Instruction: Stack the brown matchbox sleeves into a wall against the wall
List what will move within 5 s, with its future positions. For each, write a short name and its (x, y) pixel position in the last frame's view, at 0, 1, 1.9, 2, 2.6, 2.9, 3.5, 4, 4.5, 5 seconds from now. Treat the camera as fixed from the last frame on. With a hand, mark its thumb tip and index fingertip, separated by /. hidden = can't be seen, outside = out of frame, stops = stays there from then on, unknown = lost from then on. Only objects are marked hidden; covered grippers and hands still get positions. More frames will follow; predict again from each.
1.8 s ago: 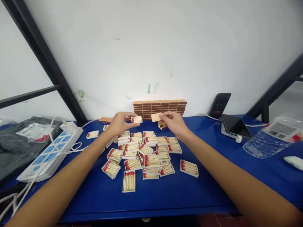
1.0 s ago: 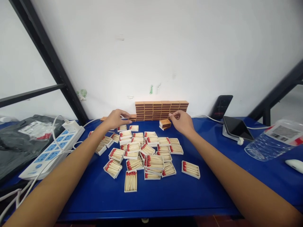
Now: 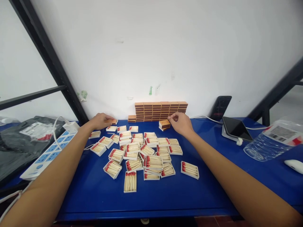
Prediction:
brown matchbox sleeve: (113, 121) (121, 116) (148, 123) (148, 123) (147, 125) (147, 125) (150, 126) (147, 123) (136, 115) (143, 121)
white tray of matches: hidden hidden hidden hidden hidden hidden hidden (153, 123) (164, 123) (176, 135)
left hand: (114, 125)/(114, 121) (121, 119)/(121, 115) (148, 129)/(149, 121) (147, 128)/(149, 121) (147, 129)/(151, 122) (148, 130)/(151, 122) (149, 131)/(152, 123) (147, 128)/(148, 119) (136, 119)/(135, 112) (142, 125)/(142, 117)
right hand: (169, 117)/(170, 120) (166, 116)/(168, 120) (150, 122)/(153, 129) (150, 122)/(153, 129) (153, 125)/(152, 128) (153, 126)/(151, 129) (155, 126)/(155, 131) (154, 128)/(150, 119) (166, 128)/(165, 123) (173, 129)/(171, 126)

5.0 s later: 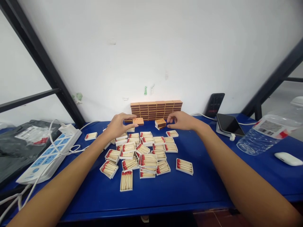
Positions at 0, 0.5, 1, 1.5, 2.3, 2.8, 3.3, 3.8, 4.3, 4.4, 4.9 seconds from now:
brown matchbox sleeve: (160, 122) (161, 123) (161, 123) (123, 112) (125, 111) (126, 112) stops
brown matchbox sleeve: (161, 126) (161, 127) (161, 127) (124, 115) (126, 114) stops
brown matchbox sleeve: (138, 121) (120, 112) (128, 115) stops
left hand: (138, 125)/(137, 117) (121, 115)/(119, 110) (129, 118)/(128, 115) (121, 122)/(117, 120) (125, 119)/(122, 121) (126, 122)/(123, 123) (126, 122)/(123, 124) (127, 121)/(124, 124) (126, 117)/(124, 120) (126, 117)/(124, 120) (127, 114)/(123, 116)
right hand: (168, 128)/(167, 125) (160, 130)/(159, 126) (160, 130)/(158, 126) (123, 118)/(124, 113) (125, 114)/(124, 109) (125, 111)/(127, 111) (126, 108)/(126, 108) (128, 110)/(127, 107) (130, 104)/(131, 101) (138, 101)/(138, 101) (159, 111)/(159, 113)

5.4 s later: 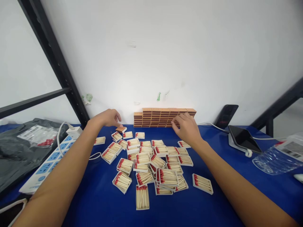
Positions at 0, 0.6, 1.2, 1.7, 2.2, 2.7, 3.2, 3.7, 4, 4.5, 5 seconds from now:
brown matchbox sleeve: (121, 129) (122, 129) (149, 126) (149, 127) (136, 115) (138, 111) stops
white tray of matches: hidden hidden hidden (155, 128) (158, 126) (160, 125) (161, 131) (161, 135) (161, 135) (161, 135) hidden
left hand: (121, 127)/(120, 123) (122, 133)/(124, 127) (148, 131)/(150, 128) (148, 132)/(150, 127) (137, 119)/(137, 115) (138, 113)/(137, 111) (140, 114)/(140, 111) (137, 126)/(135, 126) (140, 136)/(139, 132) (138, 139)/(139, 134) (142, 133)/(141, 134)
right hand: (174, 121)/(174, 124) (172, 122)/(172, 125) (153, 128)/(151, 133) (155, 127)/(156, 137) (163, 126)/(163, 133) (165, 125)/(165, 131) (166, 130)/(169, 136) (160, 138)/(160, 134) (160, 138)/(159, 133) (159, 137)/(158, 136) (144, 136)/(143, 131)

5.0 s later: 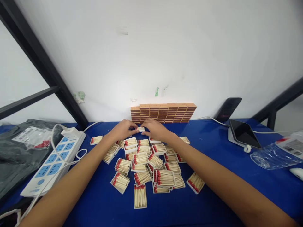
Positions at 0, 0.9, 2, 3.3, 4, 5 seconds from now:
white tray of matches: (141, 129) (140, 126) (145, 120) (192, 127) stops
white tray of matches: hidden hidden (127, 134) (137, 134) (142, 131) (141, 128)
left hand: (140, 131)/(139, 132) (136, 125)/(134, 126) (126, 134)/(125, 128) (133, 137)/(137, 135) (140, 134)/(140, 133) (137, 132)/(136, 126)
right hand: (142, 134)/(141, 128) (144, 125)/(144, 123) (148, 125)/(149, 119) (146, 130)/(140, 132) (143, 137)/(142, 134) (144, 132)/(141, 126)

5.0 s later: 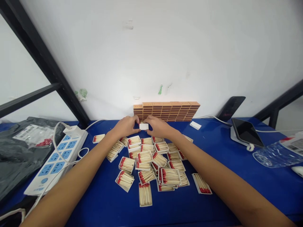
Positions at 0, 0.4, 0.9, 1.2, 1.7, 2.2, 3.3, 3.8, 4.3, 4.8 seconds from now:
white tray of matches: (144, 126) (145, 123) (185, 124) (191, 130) stops
left hand: (140, 130)/(138, 124) (141, 132)/(138, 125) (143, 133)/(143, 125) (143, 131)/(143, 126) (142, 131)/(139, 127) (141, 132)/(136, 131) (141, 129)/(140, 123) (140, 130)/(140, 128) (141, 131)/(141, 129) (141, 133)/(135, 131)
right hand: (147, 130)/(143, 124) (147, 127)/(145, 122) (188, 126)/(189, 125) (177, 121)/(176, 122) (152, 129)/(152, 131) (148, 129)/(149, 131) (147, 126)/(147, 126) (146, 131)/(146, 129) (145, 131)/(145, 126) (147, 132)/(150, 128)

